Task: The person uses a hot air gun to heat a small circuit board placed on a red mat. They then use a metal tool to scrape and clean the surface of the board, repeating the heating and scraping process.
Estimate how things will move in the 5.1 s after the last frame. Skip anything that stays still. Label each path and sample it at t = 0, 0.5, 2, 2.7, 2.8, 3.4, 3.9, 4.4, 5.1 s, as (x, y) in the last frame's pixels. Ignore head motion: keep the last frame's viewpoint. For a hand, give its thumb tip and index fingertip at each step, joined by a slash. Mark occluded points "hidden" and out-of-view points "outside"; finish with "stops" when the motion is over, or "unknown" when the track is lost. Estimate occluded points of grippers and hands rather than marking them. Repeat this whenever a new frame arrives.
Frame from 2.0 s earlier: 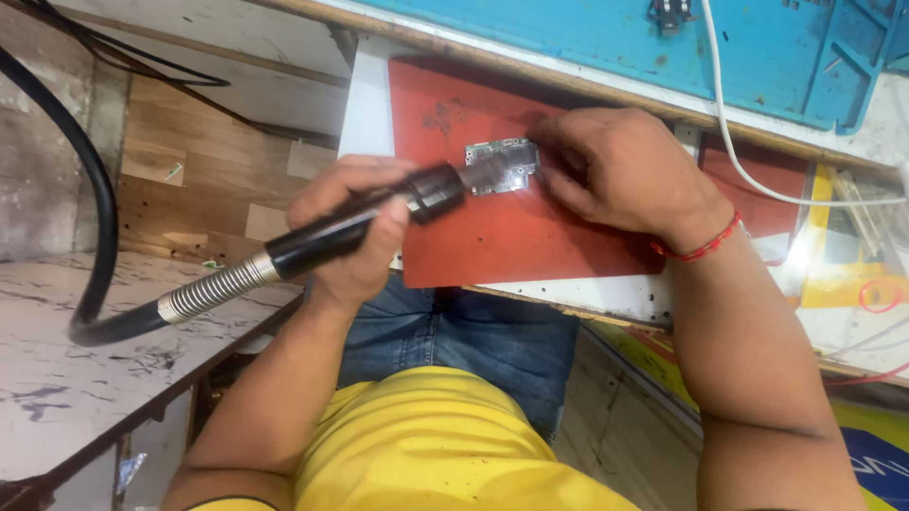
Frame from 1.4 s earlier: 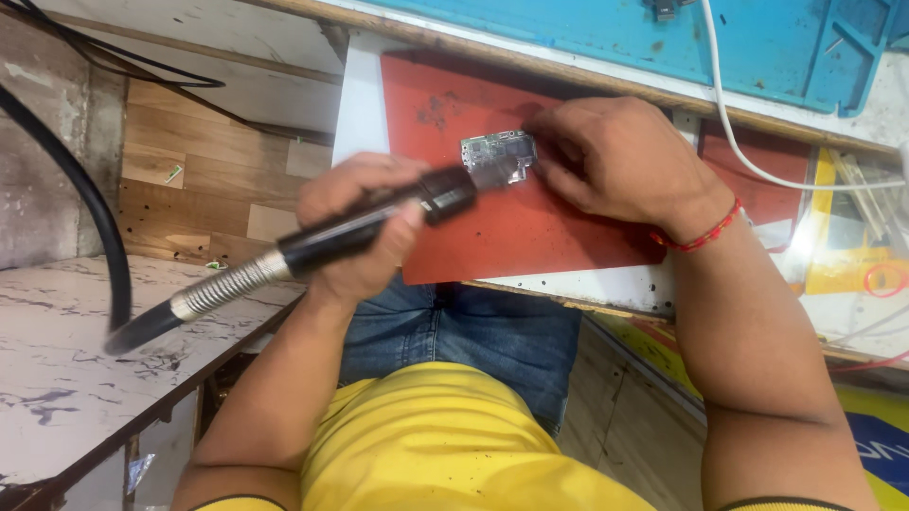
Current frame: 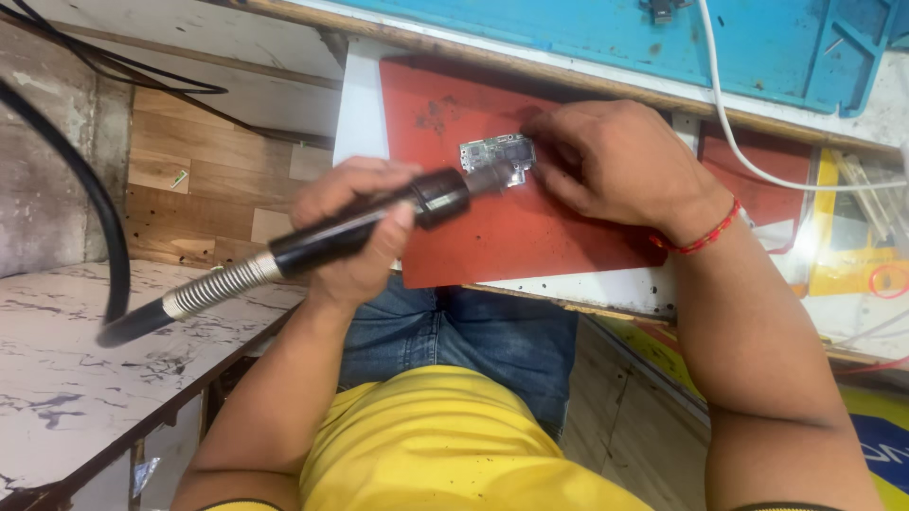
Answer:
black hot air gun: (358, 226) (362, 229) (343, 220) (348, 216) (359, 222) (361, 204) (360, 226) (360, 202) (346, 201)
left hand: (410, 214)/(404, 187) (417, 215)/(411, 183) (391, 191)/(386, 165) (395, 188)/(389, 164) (413, 209)/(405, 179) (407, 188)/(408, 168) (413, 215)/(417, 189) (408, 191)/(411, 169) (397, 187)/(400, 163)
right hand: (543, 166)/(531, 132) (542, 164)/(531, 131) (543, 166)/(531, 134) (542, 166)/(532, 135) (544, 167)/(529, 132) (549, 173)/(540, 133) (553, 191)/(553, 149) stops

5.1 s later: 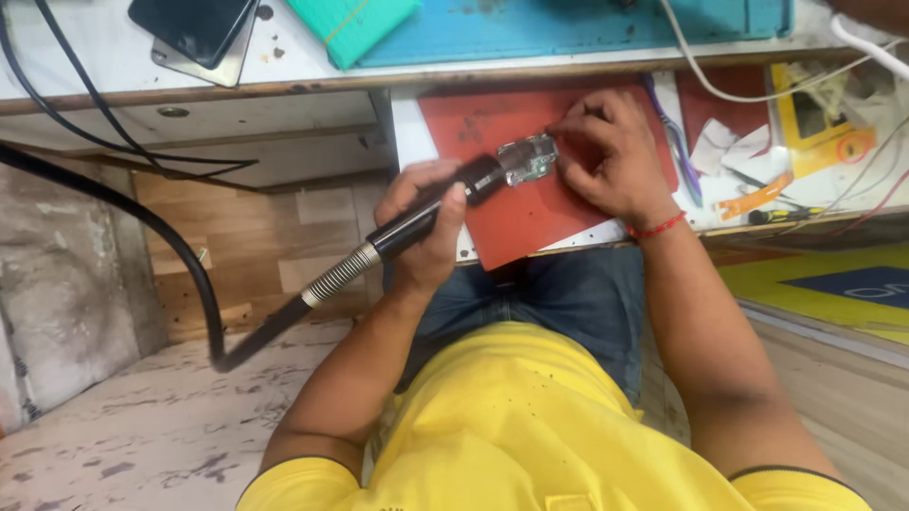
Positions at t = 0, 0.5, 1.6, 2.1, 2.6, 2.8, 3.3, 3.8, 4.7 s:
black hot air gun: (423, 216) (422, 223) (433, 223) (418, 222) (419, 236) (410, 245) (433, 241) (422, 242) (416, 246)
left hand: (460, 193)/(454, 176) (454, 198)/(450, 179) (468, 202)/(459, 184) (448, 190)/(442, 176) (450, 213)/(445, 196) (437, 216)/(432, 197) (475, 198)/(469, 177) (454, 216)/(443, 199) (458, 229)/(450, 208)
right hand: (566, 163)/(558, 135) (567, 167)/(557, 140) (560, 159)/(551, 130) (557, 162)/(544, 134) (547, 172)/(535, 143) stops

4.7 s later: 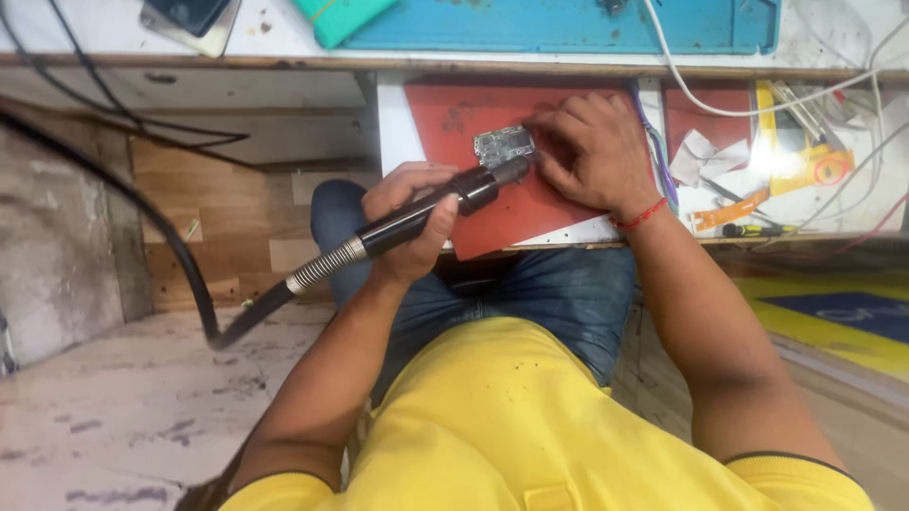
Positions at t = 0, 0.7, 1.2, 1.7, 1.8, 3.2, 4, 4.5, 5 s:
left hand: (458, 205)/(451, 184) (449, 197)/(445, 181) (431, 173)/(429, 158) (445, 174)/(444, 158) (446, 185)/(441, 171) (447, 185)/(449, 172) (460, 192)/(456, 175) (453, 188)/(447, 173) (442, 189)/(439, 167)
right hand: (543, 162)/(536, 127) (541, 154)/(533, 123) (543, 157)/(534, 130) (567, 175)/(581, 173) (611, 344)/(630, 342) (543, 160)/(534, 117) (544, 158)/(543, 123) stops

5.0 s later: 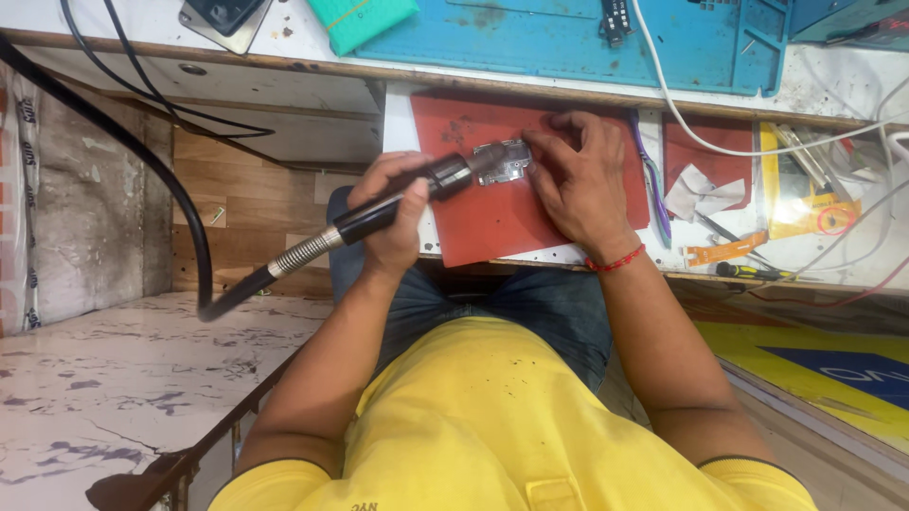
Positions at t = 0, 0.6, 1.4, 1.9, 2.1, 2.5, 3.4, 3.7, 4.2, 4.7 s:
left hand: (420, 184)/(420, 164) (440, 192)/(439, 176) (430, 181)/(426, 166) (425, 182)/(421, 166) (433, 183)/(430, 169) (440, 194)/(437, 176) (420, 180)/(421, 166) (418, 180)/(419, 165) (438, 192)/(435, 174) (441, 197)/(438, 183)

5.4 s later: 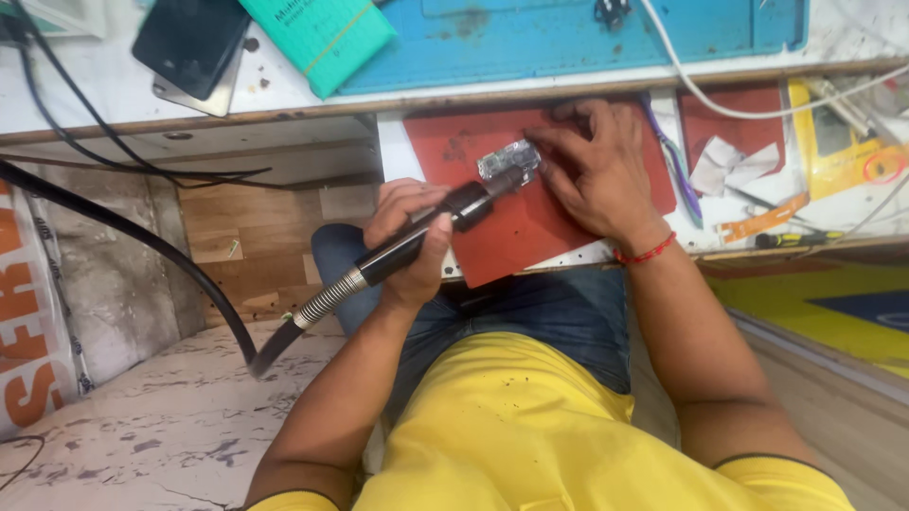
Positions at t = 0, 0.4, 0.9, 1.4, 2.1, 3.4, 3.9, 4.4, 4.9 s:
black hot air gun: (415, 238) (408, 234) (404, 249) (394, 257) (394, 251) (397, 244) (404, 256) (399, 259) (397, 244)
left hand: (450, 219)/(444, 196) (443, 208)/(436, 188) (439, 226)/(435, 210) (425, 233)/(421, 214) (422, 224)/(417, 207) (433, 226)/(424, 199) (438, 233)/(431, 211) (424, 231)/(419, 210) (427, 215)/(419, 197)
right hand: (543, 166)/(533, 133) (544, 166)/(534, 137) (534, 178)/(522, 139) (523, 181)/(513, 150) (529, 183)/(518, 148) (542, 168)/(533, 130) (537, 172)/(526, 136) stops

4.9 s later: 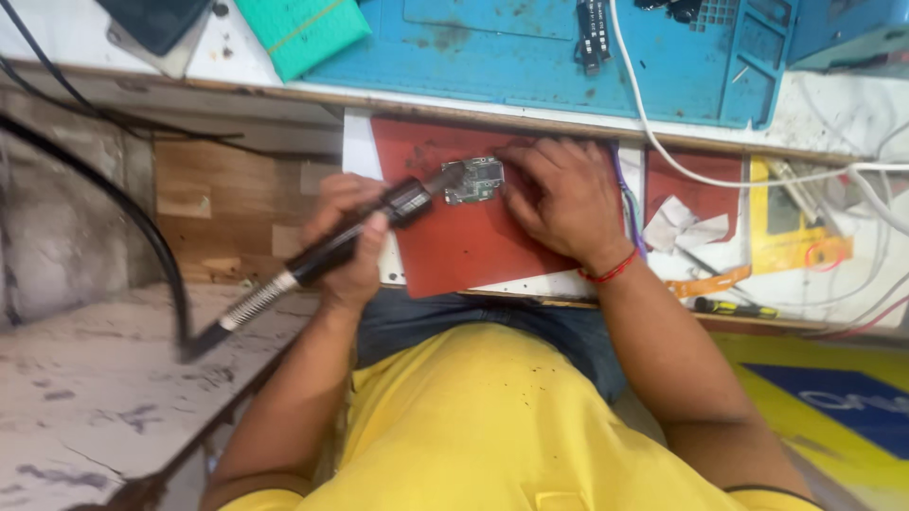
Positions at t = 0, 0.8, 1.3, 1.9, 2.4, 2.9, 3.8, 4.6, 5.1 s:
black hot air gun: (349, 238) (346, 252) (357, 250) (352, 224) (361, 235) (368, 247) stops
left hand: (383, 215)/(379, 195) (379, 225)/(376, 205) (398, 234)/(393, 214) (387, 202)/(383, 183) (401, 221)/(394, 203) (412, 240)/(410, 217) (412, 228)/(406, 208) (412, 237)/(406, 214) (406, 231)/(403, 210)

